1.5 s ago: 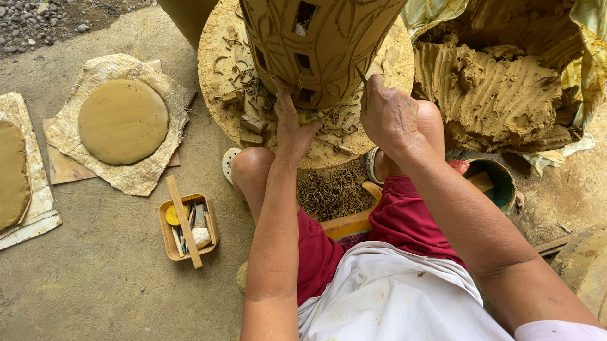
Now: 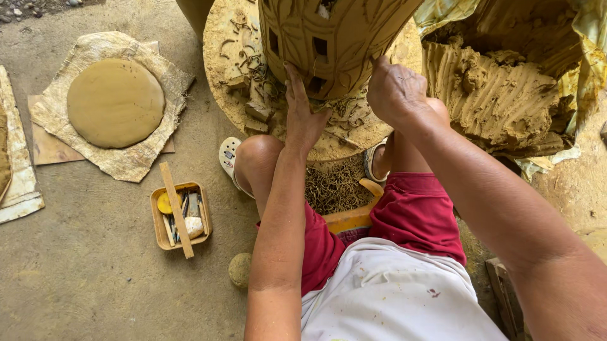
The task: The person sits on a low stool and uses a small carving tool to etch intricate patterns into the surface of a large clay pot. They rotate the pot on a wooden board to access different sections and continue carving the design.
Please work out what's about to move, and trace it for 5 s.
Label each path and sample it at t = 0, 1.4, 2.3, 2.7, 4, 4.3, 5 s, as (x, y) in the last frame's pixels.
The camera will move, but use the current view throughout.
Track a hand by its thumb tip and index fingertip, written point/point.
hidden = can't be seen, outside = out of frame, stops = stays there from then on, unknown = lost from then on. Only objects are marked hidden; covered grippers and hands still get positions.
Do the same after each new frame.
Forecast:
small thin carving tool: (373, 62) (373, 73) (370, 71) (371, 76) (369, 76) (371, 79) (378, 88)
right hand: (384, 77)/(384, 82) (381, 90)/(385, 93) (375, 81)/(379, 83) (384, 87)/(386, 86) (376, 91)/(377, 95) (376, 84)/(373, 89) (390, 82)/(396, 87)

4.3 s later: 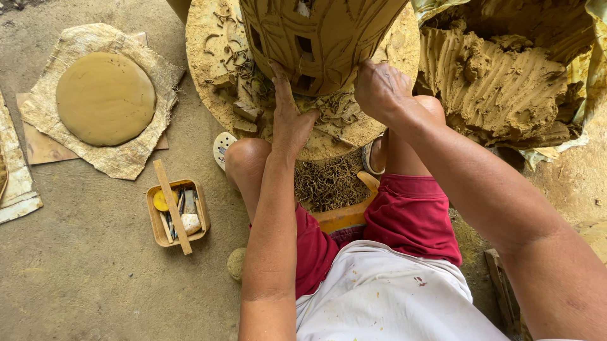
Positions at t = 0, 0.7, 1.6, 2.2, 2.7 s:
round wooden board: (303, 52) (310, 45) (310, 50) (319, 54) (319, 55)
left hand: (313, 114)/(275, 63) (311, 113)/(269, 61) (310, 108)/(264, 63) (332, 111)/(310, 78) (330, 130)/(327, 114)
right hand: (371, 77)/(368, 82) (384, 75)/(391, 80) (385, 56)/(383, 61) (370, 115)/(373, 115) (367, 134)/(371, 136)

